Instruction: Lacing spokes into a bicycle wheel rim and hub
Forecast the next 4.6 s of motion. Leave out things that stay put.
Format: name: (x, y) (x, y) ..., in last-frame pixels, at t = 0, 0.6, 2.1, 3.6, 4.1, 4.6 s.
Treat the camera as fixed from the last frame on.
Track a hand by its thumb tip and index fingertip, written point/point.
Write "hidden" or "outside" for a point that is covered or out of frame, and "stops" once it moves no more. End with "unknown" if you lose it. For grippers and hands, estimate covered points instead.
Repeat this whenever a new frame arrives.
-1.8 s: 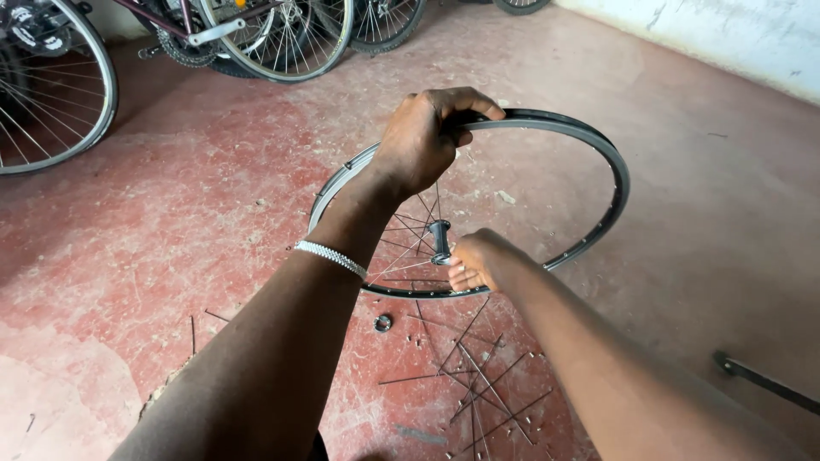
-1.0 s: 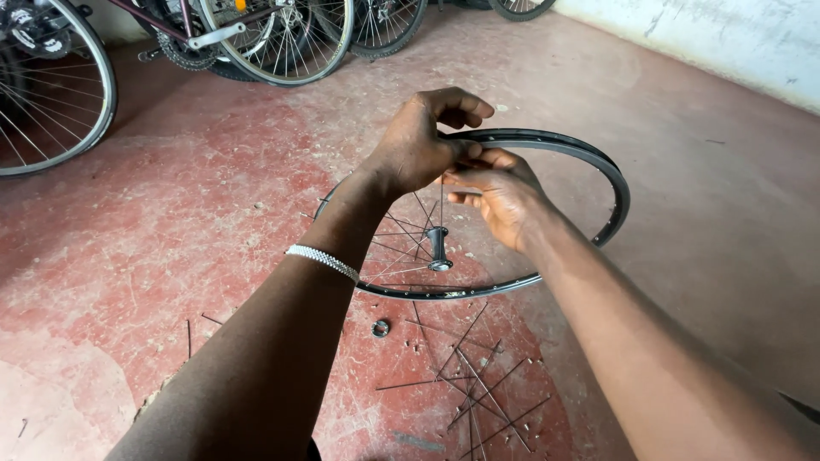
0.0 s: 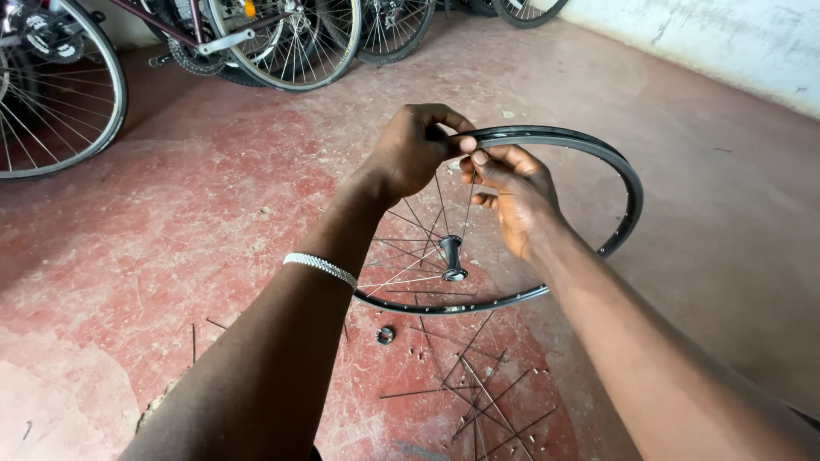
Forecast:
left hand: (478, 148)/(475, 133) (475, 147)/(477, 134) (477, 148)/(498, 140) (469, 148)/(490, 140) (476, 147)/(492, 139) (478, 143)/(496, 136)

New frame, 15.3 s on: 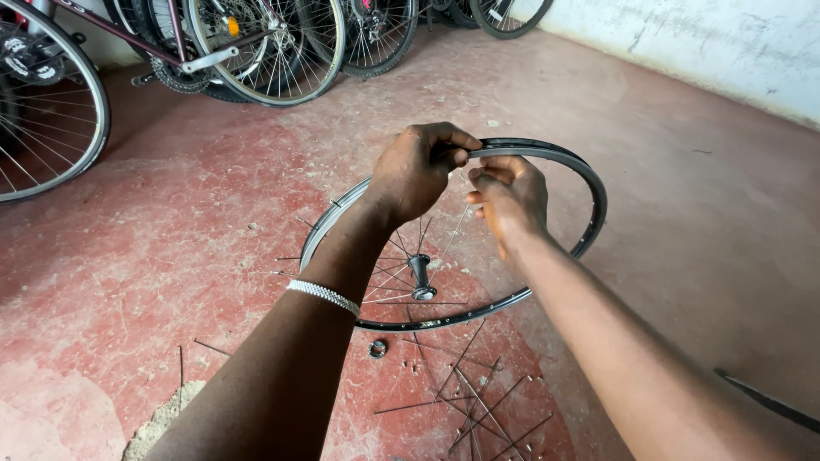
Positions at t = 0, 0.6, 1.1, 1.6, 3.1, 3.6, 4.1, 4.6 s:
black bicycle wheel rim with hub and spokes: (454, 234) (461, 232) (465, 230) (457, 231) (456, 211) stops
thin metal spoke: (456, 229) (440, 239) (426, 249) hidden (458, 320) (475, 321) (467, 343) (456, 374)
left hand: (461, 159)/(477, 151) (481, 167)/(489, 150) (483, 162)/(491, 147) (477, 163)/(487, 149) (476, 164)/(488, 144) (474, 167)/(488, 148) (473, 165)/(487, 145) (464, 165)/(478, 142)
right hand: (477, 173)/(483, 163) (443, 222)/(443, 217) (431, 256)/(425, 254) (423, 264)/(424, 253) (464, 344)/(461, 343) (502, 357)/(506, 369) (492, 359)/(497, 371) (452, 186)/(451, 175)

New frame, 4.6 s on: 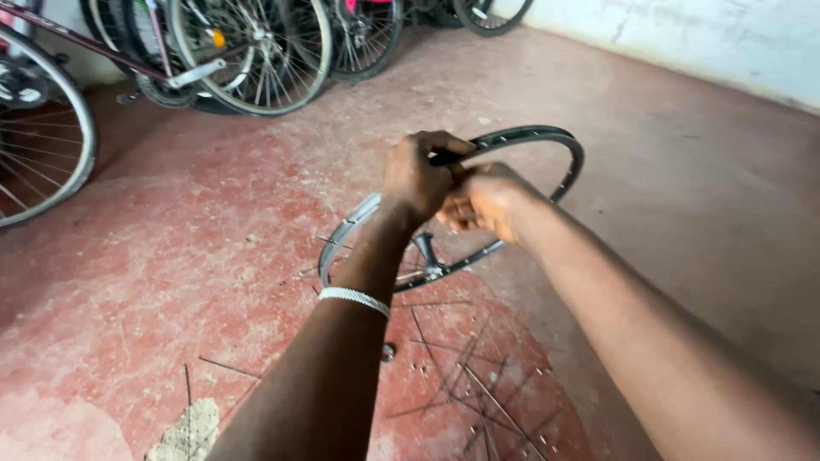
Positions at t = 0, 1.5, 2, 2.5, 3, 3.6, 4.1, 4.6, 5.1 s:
black bicycle wheel rim with hub and spokes: (451, 211) (448, 234) (446, 231) (450, 221) (455, 227) (441, 237) (443, 240) (442, 240) (457, 236)
left hand: (459, 170)/(472, 148) (476, 177)/(471, 180) (458, 177)/(468, 121) (467, 158)/(452, 153) (470, 173)/(464, 162) (470, 174)/(476, 154) (460, 167)/(468, 152) (460, 161)/(466, 147) (429, 186)/(426, 158)
right hand: (449, 191)/(447, 180) (491, 150)/(472, 164) (467, 290)/(463, 294) (470, 249)/(472, 261) (449, 185)/(461, 178) (469, 175)/(480, 172) (468, 173)/(477, 171) (462, 170)/(466, 166) (507, 159)/(512, 161)

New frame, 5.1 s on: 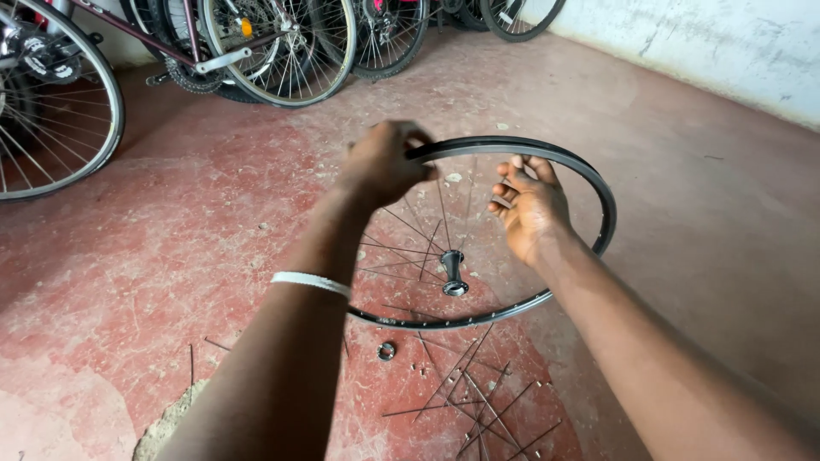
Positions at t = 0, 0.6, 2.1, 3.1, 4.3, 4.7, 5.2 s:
black bicycle wheel rim with hub and spokes: (461, 232) (454, 249) (483, 238) (491, 236) stops
left hand: (437, 179)/(434, 151) (448, 186)/(449, 169) (468, 175)/(467, 163) (460, 173)/(462, 161) stops
right hand: (517, 157)/(521, 159) (555, 200)/(557, 206) (447, 196)/(455, 184) (458, 182)/(455, 179) (463, 185)/(454, 184) (458, 182)/(456, 179) (452, 181)/(462, 175)

